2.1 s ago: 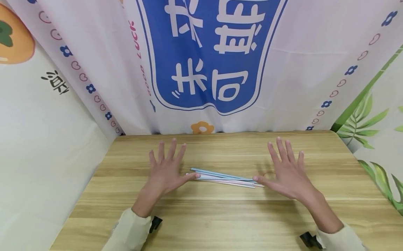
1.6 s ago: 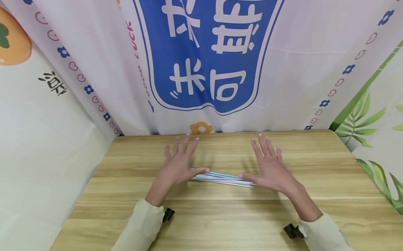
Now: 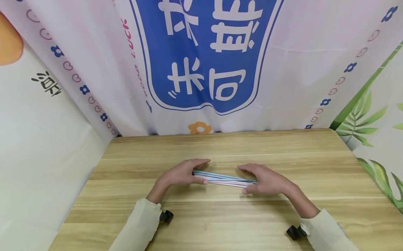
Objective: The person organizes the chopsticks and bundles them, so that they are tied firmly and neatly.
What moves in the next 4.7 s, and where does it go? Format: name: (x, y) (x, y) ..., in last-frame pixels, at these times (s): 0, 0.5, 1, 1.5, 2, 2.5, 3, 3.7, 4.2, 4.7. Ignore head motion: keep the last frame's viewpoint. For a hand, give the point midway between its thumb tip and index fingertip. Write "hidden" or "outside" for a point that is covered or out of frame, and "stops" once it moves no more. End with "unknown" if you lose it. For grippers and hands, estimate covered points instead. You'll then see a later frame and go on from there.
bunch of pastel chopsticks: (224, 180) (224, 180) (225, 185) (226, 187) (226, 188) (226, 188) (227, 188) (227, 188) (227, 186) (226, 179)
left hand: (204, 170) (203, 175) (203, 179) (204, 183) (204, 185) (205, 186) (204, 187) (204, 190) (205, 187) (203, 180)
right hand: (234, 178) (236, 182) (237, 183) (236, 184) (237, 186) (237, 186) (237, 187) (236, 189) (236, 189) (233, 182)

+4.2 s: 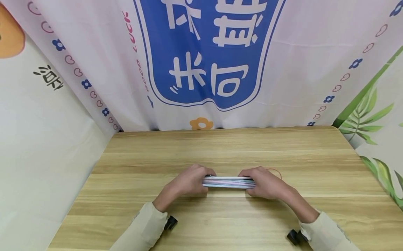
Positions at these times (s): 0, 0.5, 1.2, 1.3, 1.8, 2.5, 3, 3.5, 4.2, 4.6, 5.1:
bunch of pastel chopsticks: (228, 183) (227, 176) (226, 167) stops
left hand: (206, 183) (204, 176) (202, 168) (203, 168) (204, 166) (205, 168) (207, 172) (203, 168) stops
right hand: (237, 186) (234, 178) (235, 169) (235, 170) (235, 168) (235, 169) (236, 169) stops

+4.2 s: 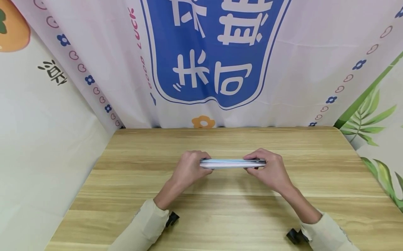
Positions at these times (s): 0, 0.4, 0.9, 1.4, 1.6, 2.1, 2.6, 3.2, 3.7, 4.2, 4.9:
left hand: (206, 165) (206, 162) (205, 164) (209, 166) (208, 166) (205, 165) (204, 163) (207, 166) (207, 167) (210, 173) (210, 171)
right hand: (239, 164) (239, 163) (239, 165) (240, 165) (239, 165) (240, 166) (240, 157) (237, 157) (238, 155) stops

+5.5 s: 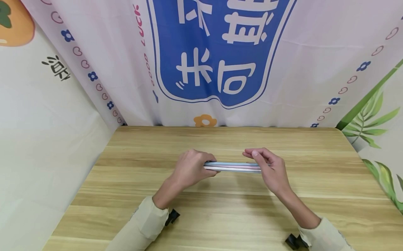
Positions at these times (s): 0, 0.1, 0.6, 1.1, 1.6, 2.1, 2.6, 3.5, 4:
red rubber band: hidden hidden hidden (272, 177) (272, 177) (272, 177) (274, 179) (261, 165) (257, 162)
right hand: (244, 152) (244, 151) (244, 150) (251, 149) (266, 162) (264, 170) (264, 171) (256, 161) (257, 164)

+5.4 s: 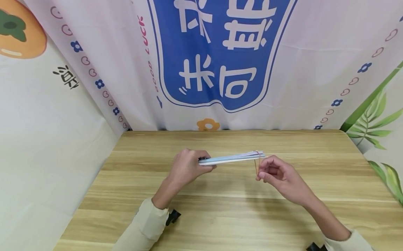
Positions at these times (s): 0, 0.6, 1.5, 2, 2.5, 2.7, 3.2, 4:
bunch of pastel chopsticks: (230, 158) (232, 155) (232, 153) (237, 159) (242, 169) (242, 171) (241, 173) (235, 160)
red rubber band: (257, 164) (255, 160) (255, 158) (262, 166) (266, 169) (263, 170) (257, 173) (256, 162)
left hand: (207, 165) (208, 164) (208, 161) (210, 163) (214, 169) (214, 170) (212, 171) (209, 163)
right hand: (255, 171) (245, 179) (248, 164) (258, 154) (253, 162) (251, 169) (251, 172) (252, 166)

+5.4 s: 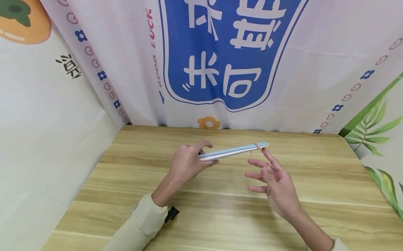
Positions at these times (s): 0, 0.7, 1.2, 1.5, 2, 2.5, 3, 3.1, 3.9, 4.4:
bunch of pastel chopsticks: (233, 151) (237, 162) (238, 155) (233, 150) (231, 146) (238, 149) (235, 149) (234, 149) (238, 156) (238, 155)
red rubber band: (256, 152) (263, 165) (262, 156) (258, 154) (258, 149) (264, 151) (258, 150) (257, 151) (256, 158) (255, 157)
left hand: (209, 155) (211, 164) (207, 156) (202, 148) (205, 145) (211, 151) (208, 150) (207, 149) (214, 155) (214, 156)
right hand: (256, 157) (259, 158) (256, 156) (252, 153) (253, 149) (259, 149) (257, 151) (257, 151) (247, 157) (252, 158)

